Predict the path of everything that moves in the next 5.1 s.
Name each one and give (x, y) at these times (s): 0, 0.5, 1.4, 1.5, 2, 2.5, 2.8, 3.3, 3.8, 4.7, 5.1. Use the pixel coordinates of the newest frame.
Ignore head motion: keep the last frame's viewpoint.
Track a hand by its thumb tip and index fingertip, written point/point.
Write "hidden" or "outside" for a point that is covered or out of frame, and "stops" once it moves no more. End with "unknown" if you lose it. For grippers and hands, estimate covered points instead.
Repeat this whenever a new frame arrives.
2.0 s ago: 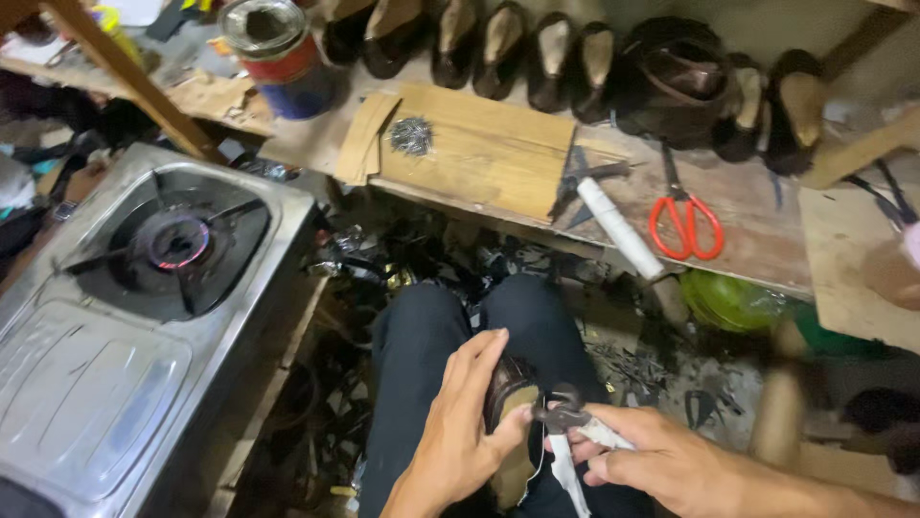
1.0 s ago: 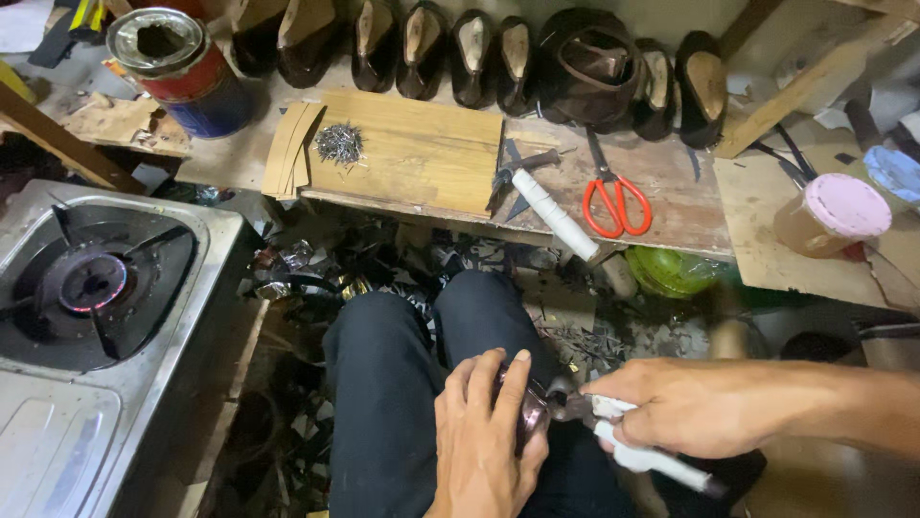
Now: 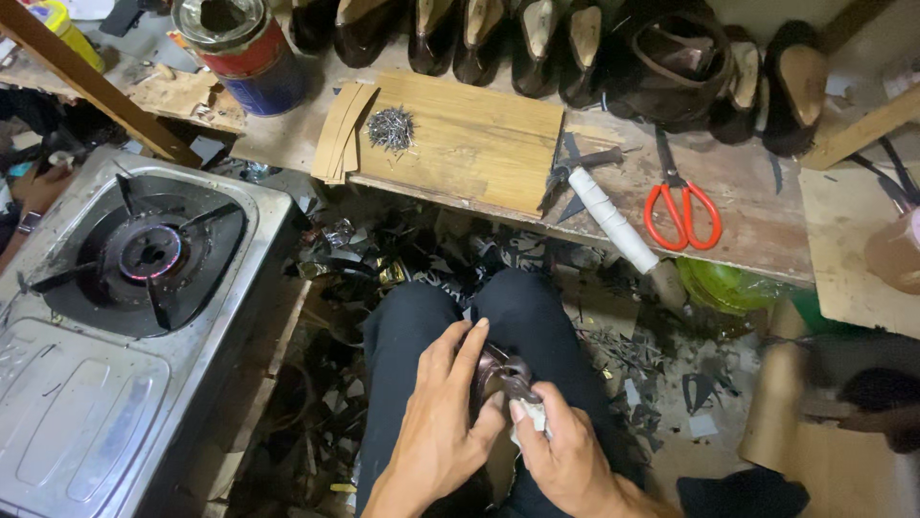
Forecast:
glossy brown shoe on a last: (497, 403) (490, 397) (465, 457) (468, 456) (471, 452) (470, 452) (467, 446) (474, 444) (479, 445) (498, 444) (482, 445)
pincers with white-wrapped handles: (523, 403) (511, 404) (529, 480) (536, 472) (521, 421) (515, 425) (503, 405) (488, 408) (536, 423) (541, 451) (522, 459)
left hand: (495, 403)/(479, 322) (482, 391)/(469, 324) (443, 445)/(444, 393) (446, 442)/(446, 394) (457, 444)/(459, 394) (450, 441)/(454, 397) (455, 431)/(451, 390) (460, 423)/(454, 385) (453, 412)/(449, 375) (509, 442)/(486, 395) (482, 434)/(471, 390)
right hand: (516, 412)/(522, 405) (501, 412)/(505, 403) (539, 510)/(516, 508) (535, 501)/(522, 472) (519, 438)/(510, 382) (500, 423)/(522, 382) (492, 413)/(506, 387) (496, 417)/(494, 379) (534, 447)/(531, 439) (543, 476)/(520, 460) (517, 478)/(499, 466)

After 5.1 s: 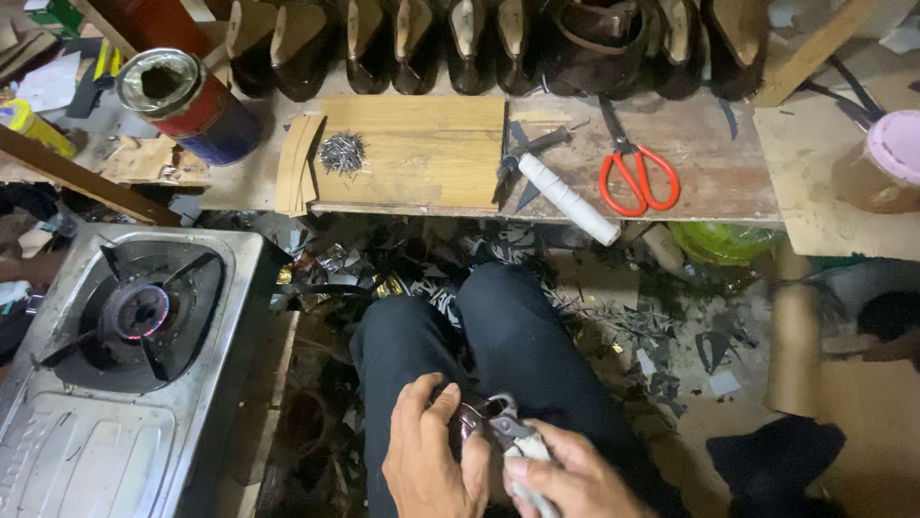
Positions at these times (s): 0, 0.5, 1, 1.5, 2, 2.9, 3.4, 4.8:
glossy brown shoe on a last: (471, 439) (497, 423) (506, 421) (491, 405) (504, 401) (449, 416) (459, 433) (489, 441)
pincers with white-wrapped handles: (520, 446) (556, 438) (564, 424) (555, 407) (552, 404) (594, 394) (584, 457) (571, 446)
left hand: (472, 428)/(452, 388) (507, 438)/(476, 359) (515, 434)/(486, 354) (498, 417)/(466, 339) (510, 418)/(484, 337) (410, 361)/(403, 311) (431, 384)/(437, 348) (466, 427)/(458, 366)
right hand: (517, 465)/(500, 457) (564, 457)/(549, 447) (564, 450)/(562, 447) (573, 427)/(527, 380) (575, 433)/(532, 380) (598, 418)/(580, 376) (589, 473)/(573, 436) (586, 468)/(568, 450)

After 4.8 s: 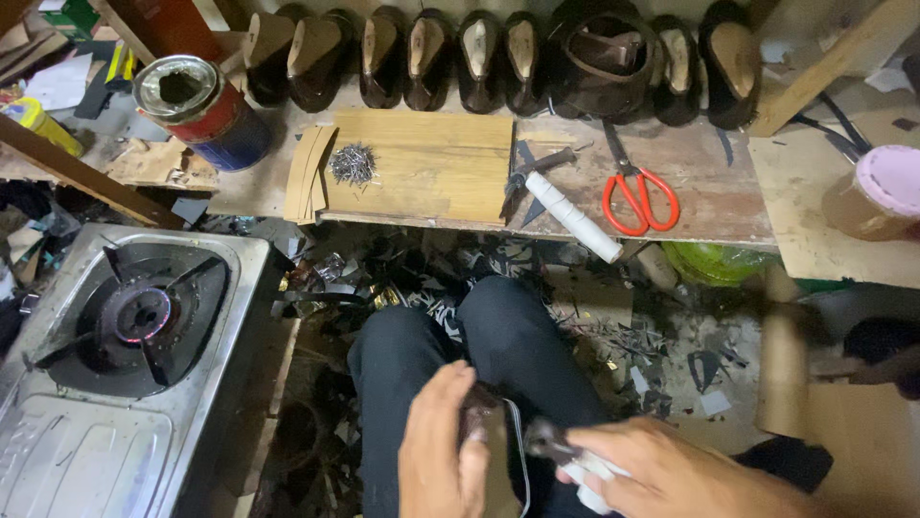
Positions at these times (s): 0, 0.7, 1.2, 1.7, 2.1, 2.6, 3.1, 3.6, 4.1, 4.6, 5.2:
glossy brown shoe on a last: (493, 453) (468, 464) (535, 429) (462, 359) (463, 360) (467, 354) (470, 352) (472, 350) (476, 350) (476, 344) (479, 340)
pincers with white-wrapped handles: (572, 460) (567, 492) (624, 436) (531, 454) (497, 420) (494, 404) (508, 411) (499, 392) (505, 404) (503, 380) (521, 370)
left hand: (470, 438)/(464, 377) (468, 447)/(450, 405) (542, 515)/(499, 432) (413, 404)/(414, 363) (433, 421)/(427, 377) (425, 400)/(428, 367) (454, 391)/(449, 348) (445, 396)/(445, 349) (461, 382)/(459, 337) (464, 371)/(460, 334) (471, 366)/(468, 324)
right hand: (587, 483)/(569, 465) (575, 505)/(559, 468) (610, 446)/(600, 420) (536, 476)/(518, 464) (503, 438)/(479, 405) (508, 426)/(481, 377) (513, 425)/(498, 402) (511, 407)/(494, 373) (513, 417)/(510, 399) (532, 400)/(510, 356) (535, 388)/(522, 348)

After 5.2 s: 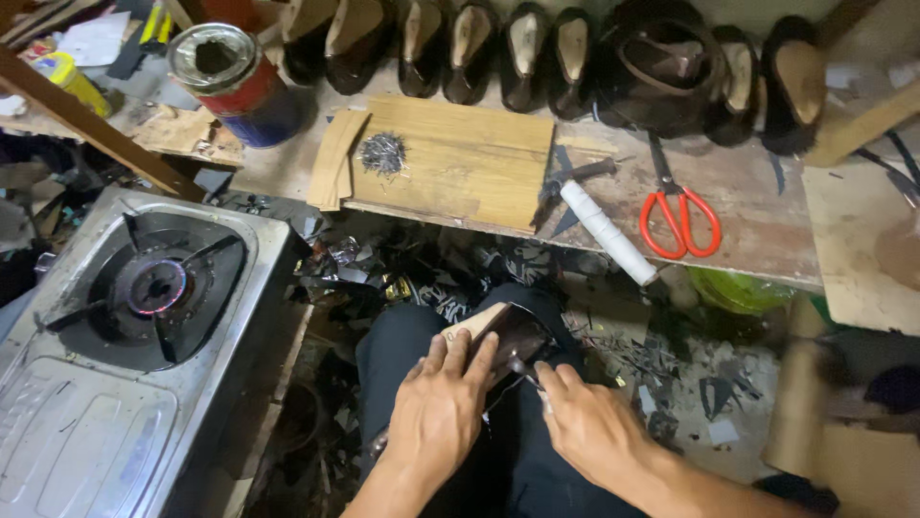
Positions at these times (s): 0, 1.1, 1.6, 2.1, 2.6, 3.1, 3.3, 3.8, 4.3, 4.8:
glossy brown shoe on a last: (496, 350) (501, 356) (504, 349) (503, 350) (509, 354) (503, 355) (509, 351) (507, 356) (480, 364) (478, 362)
pincers with white-wrapped handles: (535, 384) (564, 386) (574, 379) (552, 384) (546, 397) (554, 380) (547, 371) (548, 379) (557, 393) (572, 455)
left hand: (486, 376)/(486, 331) (492, 373)/(489, 327) (492, 375)/(493, 326) (479, 379)/(487, 323) (493, 382)/(498, 328) (502, 373)/(501, 328) (507, 355)/(501, 317) (483, 369)/(490, 311) (452, 421)/(435, 348) (452, 418)/(428, 360)
right hand: (548, 405)/(538, 361) (567, 393)/(540, 385) (570, 374)/(548, 369) (546, 383)/(527, 366) (553, 405)/(533, 384) (564, 401)/(555, 368) (566, 399)/(558, 361) (542, 386)/(554, 388) (564, 417)/(565, 403) (529, 441)/(530, 423)

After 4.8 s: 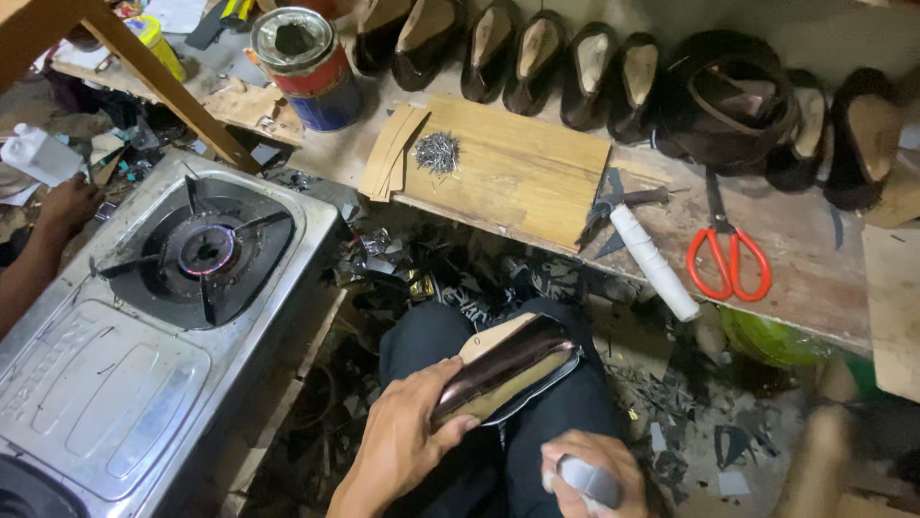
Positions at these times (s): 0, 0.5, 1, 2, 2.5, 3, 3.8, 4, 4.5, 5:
glossy brown shoe on a last: (503, 371) (507, 370) (518, 363) (501, 395) (511, 381) (516, 383) (523, 373) (524, 364) stops
pincers with white-wrapped handles: (586, 481) (525, 424) (567, 433) (534, 466) (529, 452) (531, 443) (562, 423) (572, 407) (564, 423) (572, 417)
left hand: (469, 423)/(453, 362) (474, 426)/(458, 363) (504, 400)/(471, 369) (462, 455)/(464, 389) (473, 437)/(487, 388) (473, 442)/(489, 387) (492, 417)/(513, 363) (490, 405)/(509, 352) (518, 392)/(528, 335) (537, 379)/(530, 330)
right hand: (544, 459)/(547, 441) (525, 433)/(533, 424) (545, 430)/(563, 408) (537, 475)/(526, 471) (538, 475)/(528, 424) (540, 477)/(540, 428) (563, 447)/(555, 416) (571, 420)/(557, 377) (554, 433)/(556, 420) (572, 429)/(575, 417)

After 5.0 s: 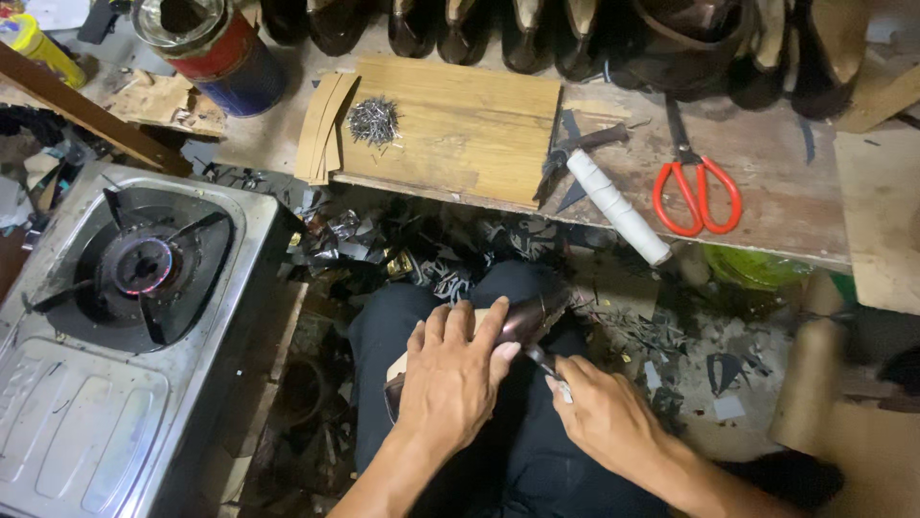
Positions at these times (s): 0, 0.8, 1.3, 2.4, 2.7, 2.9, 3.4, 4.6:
glossy brown shoe on a last: (500, 335) (515, 335) (516, 328) (495, 342) (494, 342) (491, 348) (484, 360) (511, 406)
pincers with white-wrapped handles: (555, 377) (542, 370) (548, 358) (516, 402) (535, 379) (534, 387) (567, 407) (570, 391)
left hand: (510, 347)/(498, 297) (508, 362)/(493, 290) (508, 353)/(497, 285) (424, 397)/(423, 351) (424, 400)/(424, 353) (450, 407)/(428, 359) (451, 430)/(396, 357) (520, 401)/(504, 331)
right hand: (556, 389)/(558, 377) (544, 384)/(555, 381) (543, 364)/(556, 365) (520, 420)/(524, 403) (533, 396)/(539, 388) (531, 401)/(543, 396) (553, 409)/(560, 386) (573, 415)/(564, 397)

